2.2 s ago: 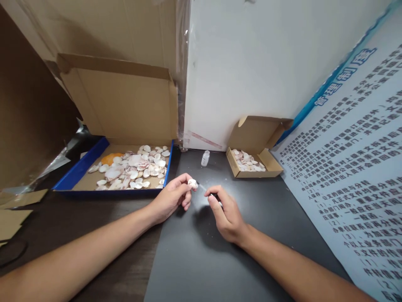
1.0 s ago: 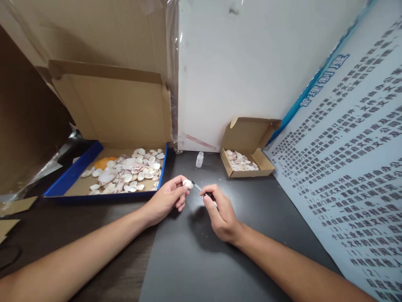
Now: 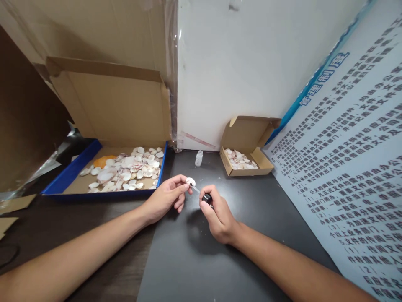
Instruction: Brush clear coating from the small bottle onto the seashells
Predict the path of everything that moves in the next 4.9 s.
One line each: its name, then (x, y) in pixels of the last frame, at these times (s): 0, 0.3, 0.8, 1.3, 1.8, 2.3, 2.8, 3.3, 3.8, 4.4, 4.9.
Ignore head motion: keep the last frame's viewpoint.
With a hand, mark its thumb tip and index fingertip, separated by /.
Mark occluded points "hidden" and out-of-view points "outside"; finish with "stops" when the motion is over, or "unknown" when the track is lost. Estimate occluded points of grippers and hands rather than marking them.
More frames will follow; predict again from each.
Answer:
small white seashell: (190, 182) (191, 183) (191, 183) (191, 184) (191, 184) (193, 187) (192, 188) stops
left hand: (192, 183)/(190, 187) (193, 185)/(190, 188) (194, 188)/(189, 189) (193, 188)/(188, 189) (193, 188)/(189, 190) (194, 189)/(190, 191) (195, 189)/(190, 193) (194, 189)/(191, 193) (196, 192)/(192, 195) stops

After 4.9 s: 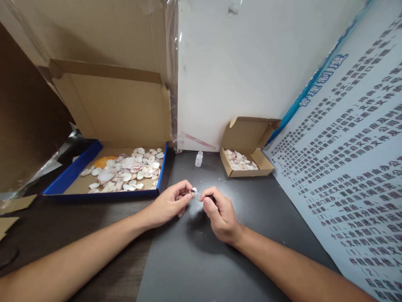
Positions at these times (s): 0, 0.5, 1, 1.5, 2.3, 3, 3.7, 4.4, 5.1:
right hand: (204, 199)/(200, 204) (204, 200)/(201, 203) (201, 205)/(199, 209) (202, 202)/(200, 206) (203, 200)/(200, 205) (200, 205)/(199, 209) (202, 200)/(200, 203) (200, 206)/(198, 212) (201, 200)/(199, 205)

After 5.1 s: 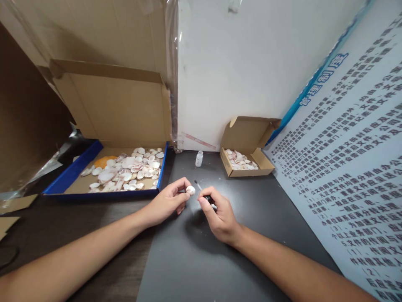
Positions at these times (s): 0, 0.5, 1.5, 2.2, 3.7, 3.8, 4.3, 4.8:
black bottle cap with applicator brush: (206, 197) (205, 199) (204, 207) (206, 198) (206, 198) (204, 203) stops
right hand: (201, 200)/(199, 204) (200, 202)/(198, 207) (199, 210)/(198, 217) (200, 200)/(199, 205) (200, 200)/(198, 205) (198, 206)/(196, 214) (199, 201)/(195, 207) (199, 205)/(196, 210)

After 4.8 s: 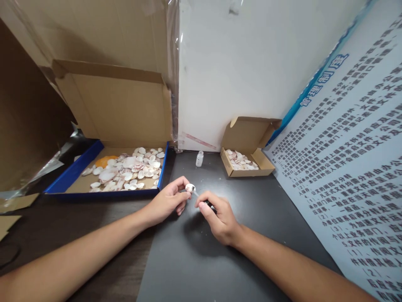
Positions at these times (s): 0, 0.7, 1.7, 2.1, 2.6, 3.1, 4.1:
right hand: (199, 204)/(196, 210) (202, 198)/(200, 205) (202, 197)/(199, 202) (202, 199)/(199, 205) (204, 197)/(198, 202) (201, 200)/(198, 205) (202, 200)/(200, 207)

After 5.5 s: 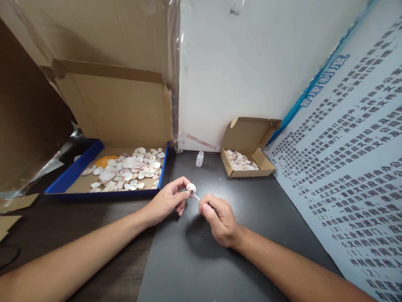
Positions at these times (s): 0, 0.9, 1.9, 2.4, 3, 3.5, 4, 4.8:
black bottle cap with applicator brush: (205, 204) (206, 199) (204, 205) (205, 198) (205, 196) (206, 197) (205, 200) (207, 193)
right hand: (202, 206)/(202, 218) (203, 199)/(200, 208) (202, 215)/(201, 216) (204, 203)/(199, 203) (203, 203)/(197, 199) (206, 201)/(198, 200) (206, 204)/(197, 203) (207, 199)/(199, 198)

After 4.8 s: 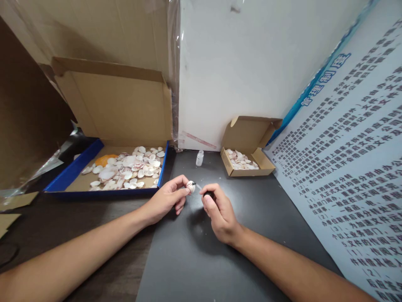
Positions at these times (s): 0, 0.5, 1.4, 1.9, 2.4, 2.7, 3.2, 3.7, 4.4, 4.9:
black bottle cap with applicator brush: (207, 192) (204, 200) (203, 200) (206, 193) (205, 201) (205, 199) (207, 193) (201, 204) (203, 195) (204, 192)
right hand: (206, 198)/(199, 197) (204, 203)/(197, 203) (202, 205)/(196, 207) (203, 199)/(201, 196) (204, 209)/(200, 214) (206, 203)/(201, 209) (204, 200)/(199, 204) (198, 209)/(195, 215) (202, 199)/(199, 196) (204, 193)/(200, 194)

